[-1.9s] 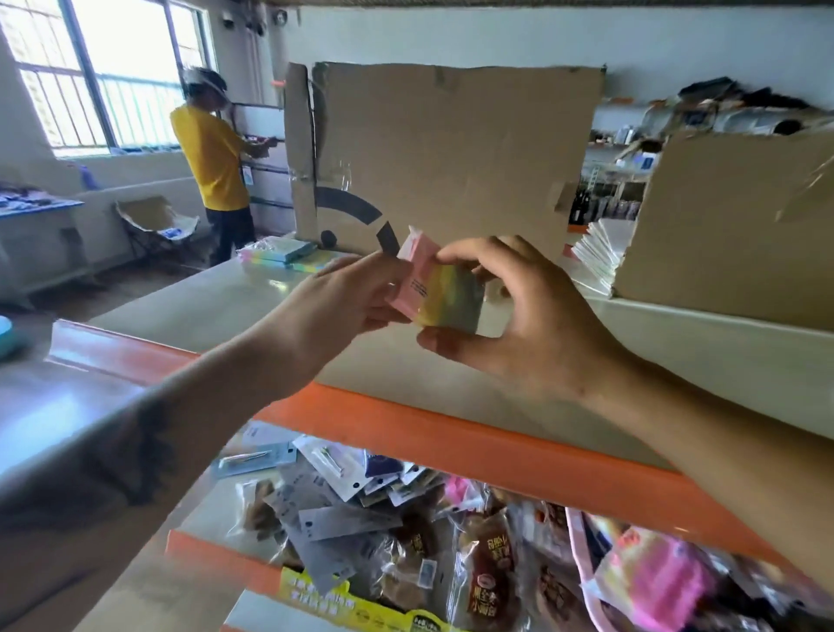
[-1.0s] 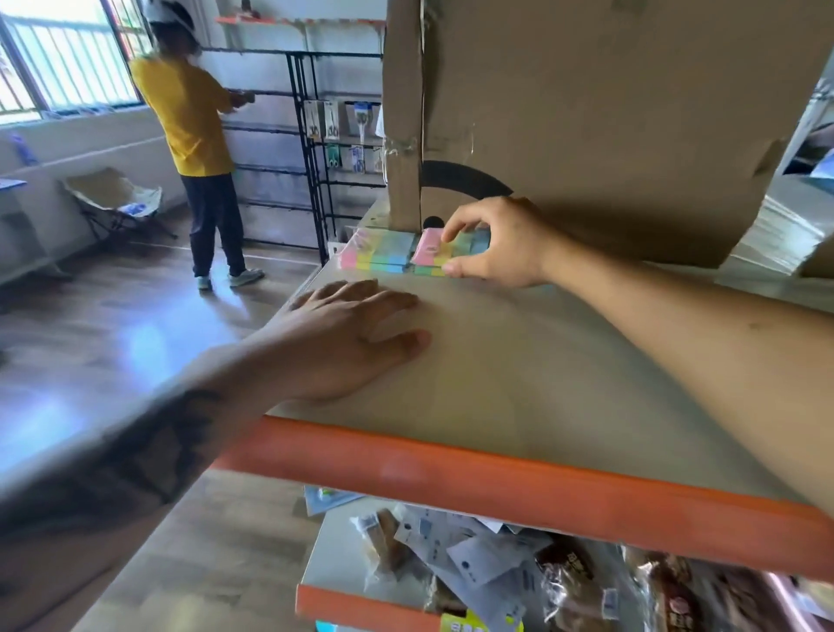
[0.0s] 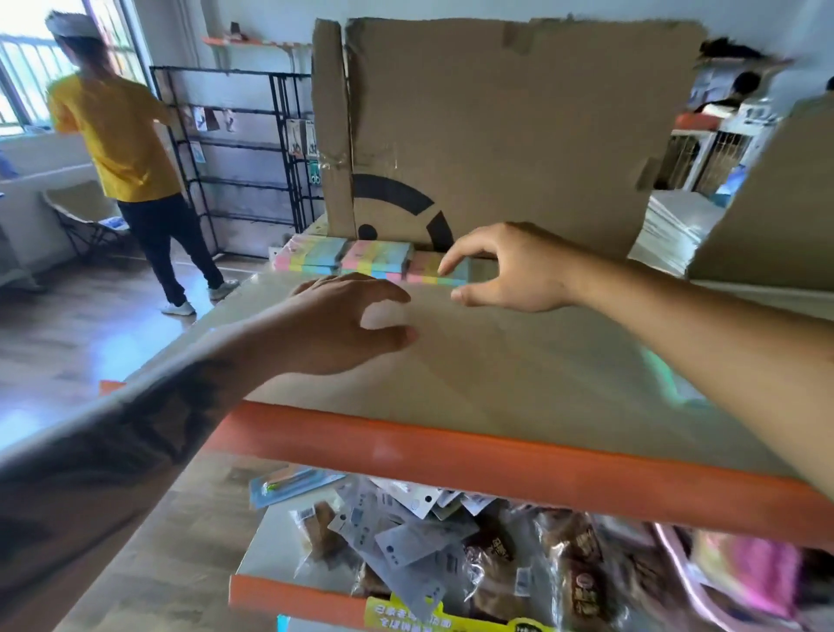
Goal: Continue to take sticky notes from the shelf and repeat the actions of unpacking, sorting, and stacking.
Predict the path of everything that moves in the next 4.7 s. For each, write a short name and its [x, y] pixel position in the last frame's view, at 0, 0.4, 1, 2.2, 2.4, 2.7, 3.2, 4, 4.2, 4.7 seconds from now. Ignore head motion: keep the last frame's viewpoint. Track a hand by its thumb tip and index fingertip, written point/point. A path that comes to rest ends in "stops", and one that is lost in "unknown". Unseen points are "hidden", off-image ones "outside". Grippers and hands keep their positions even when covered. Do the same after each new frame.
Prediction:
green sticky note pack: [675, 378] [720, 378] [704, 331] [651, 291] [656, 291] [660, 289] [674, 289] [684, 293] stops
left hand: [424, 334]/[412, 298] [620, 367]/[601, 328] [692, 330]/[723, 326] [680, 381]/[609, 324] [677, 379]/[611, 323] [678, 380]/[614, 320] [677, 376]/[620, 322] outside outside outside
right hand: [450, 299]/[440, 277] [734, 409]/[681, 358] [791, 299]/[725, 328] [656, 313]/[640, 286] [672, 307]/[643, 285] [668, 303]/[653, 285] [691, 299]/[665, 283] outside outside outside

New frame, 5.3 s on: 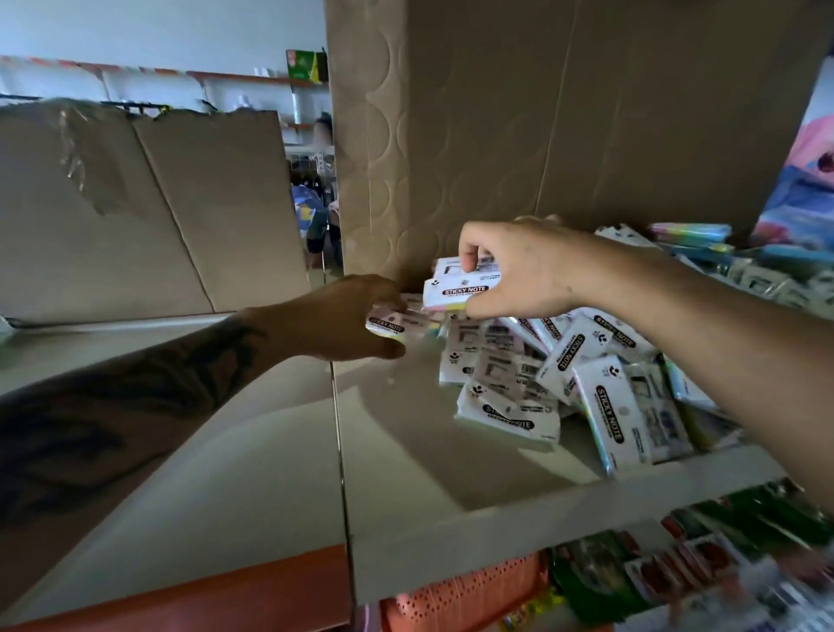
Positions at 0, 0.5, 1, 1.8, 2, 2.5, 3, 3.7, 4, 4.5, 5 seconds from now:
rainbow striped sticky note pack: [463, 285] [452, 298] [317, 332] outside outside outside outside stops
rainbow striped sticky note pack: [401, 321] [376, 344] [298, 423] outside outside outside outside outside outside outside outside
left hand: [402, 352]/[407, 306] [391, 371]/[376, 310] [260, 413]/[262, 372] outside outside outside outside outside unknown
right hand: [459, 305]/[466, 268] [449, 320]/[454, 279] [312, 370]/[322, 325] outside outside outside outside outside outside outside outside

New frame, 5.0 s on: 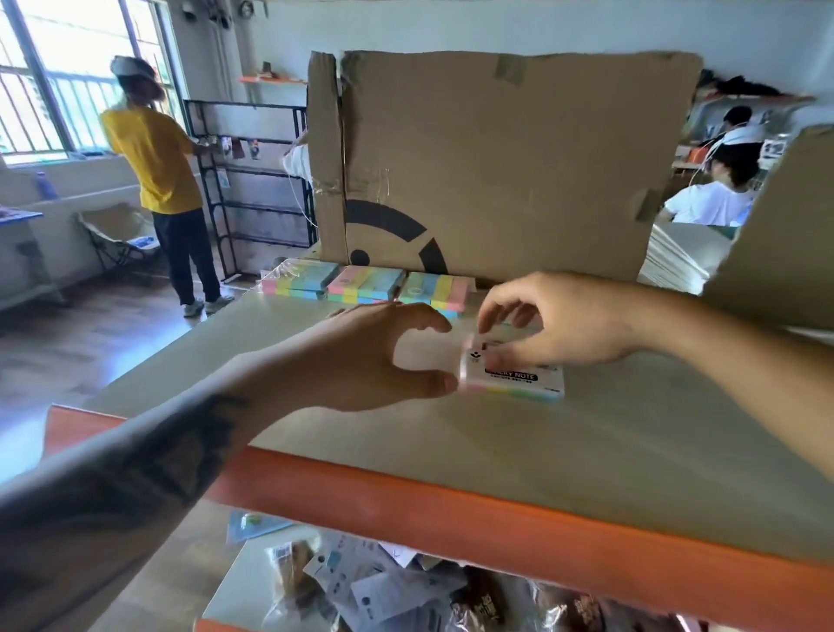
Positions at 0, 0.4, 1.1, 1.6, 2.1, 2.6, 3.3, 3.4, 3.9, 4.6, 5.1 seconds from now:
rainbow striped sticky note pack: [513, 366] [507, 348] [469, 334] [438, 259] [432, 283] stops
left hand: [460, 381]/[456, 321] [470, 378]/[480, 334] [436, 316]/[442, 337] [390, 362]/[383, 322] [388, 364]/[379, 321] [392, 365]/[382, 325] [734, 472]/[648, 393] [812, 490]/[713, 402] outside outside outside
right hand: [477, 364]/[477, 334] [512, 354]/[507, 333] [476, 388]/[470, 308] [433, 285]/[434, 253] [433, 297]/[428, 279] [476, 273]/[471, 271] [781, 470]/[714, 391] outside/[776, 416] outside outside outside

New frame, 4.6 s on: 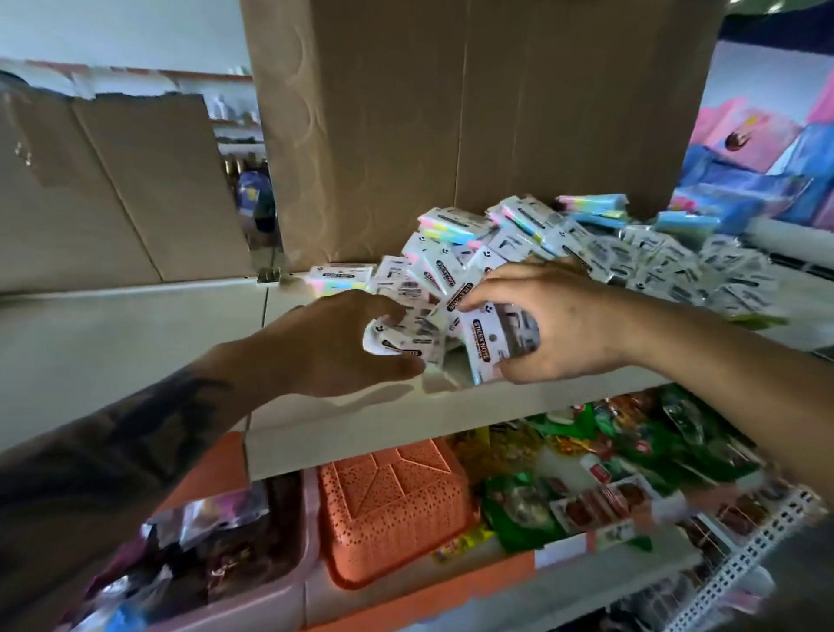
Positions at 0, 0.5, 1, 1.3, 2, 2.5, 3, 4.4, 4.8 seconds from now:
green sticky note pack: [401, 340] [410, 335] [323, 319] [182, 336] outside outside outside outside outside
rainbow striped sticky note pack: [499, 339] [490, 338] [438, 329] [309, 327] outside outside outside stops
left hand: [426, 361]/[407, 311] [455, 360]/[417, 309] [333, 344]/[324, 307] [195, 362]/[197, 323] outside outside outside outside outside
right hand: [489, 377]/[456, 310] [478, 367]/[445, 291] [436, 373]/[406, 299] [300, 379]/[274, 304] outside outside outside outside outside

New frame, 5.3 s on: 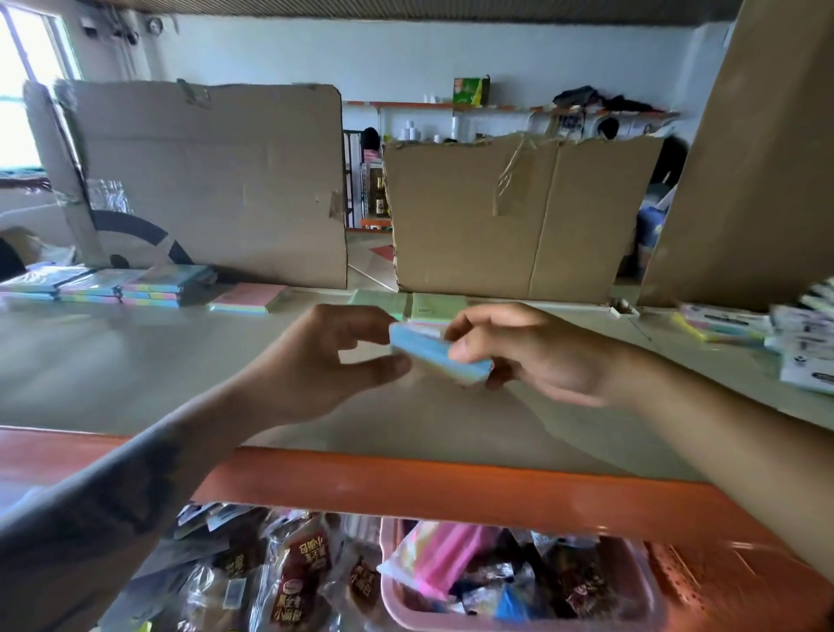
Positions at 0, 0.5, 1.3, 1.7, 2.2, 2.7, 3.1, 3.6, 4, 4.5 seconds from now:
rainbow striped sticky note pack: [440, 352] [445, 344] [309, 345] [125, 271] [100, 272] stops
left hand: [414, 371]/[407, 350] [424, 328]/[433, 334] [239, 322]/[250, 322] [15, 326]/[65, 316] outside/[29, 314] outside/[34, 312] [91, 340]/[159, 314] [570, 417]/[548, 367] outside outside
right hand: [456, 354]/[444, 358] [472, 382]/[485, 307] [296, 386]/[303, 317] [95, 292]/[136, 253] [69, 283]/[113, 257] [73, 282]/[114, 254] [164, 328]/[207, 303] [589, 407]/[598, 369] outside outside

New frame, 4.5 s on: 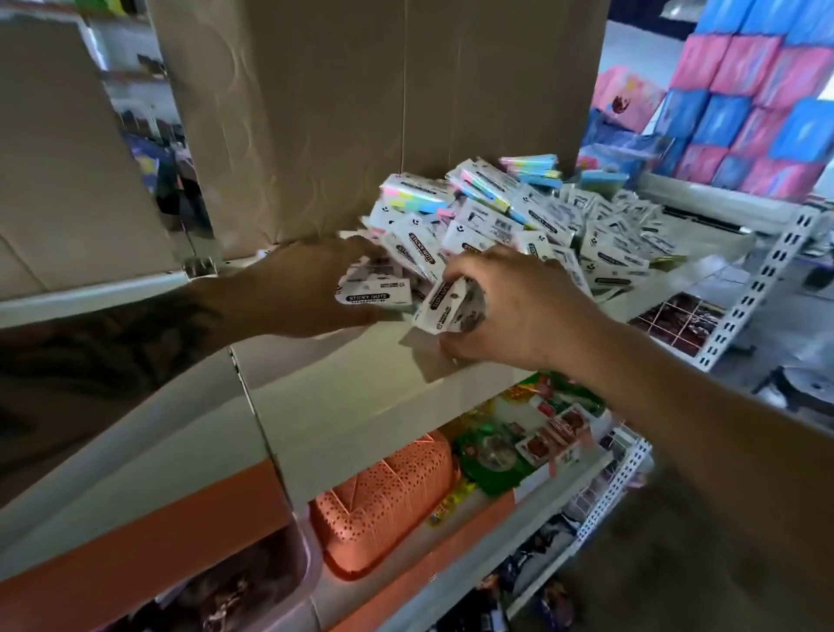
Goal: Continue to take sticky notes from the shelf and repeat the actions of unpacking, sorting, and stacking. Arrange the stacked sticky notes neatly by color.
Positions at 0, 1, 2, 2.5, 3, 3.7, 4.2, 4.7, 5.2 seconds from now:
green sticky note pack: [374, 289] outside hidden hidden outside outside outside hidden hidden
pink sticky note pack: [447, 305] outside hidden hidden hidden outside hidden hidden hidden
left hand: [401, 317]/[390, 258] outside unknown
right hand: [429, 346]/[439, 272] outside unknown

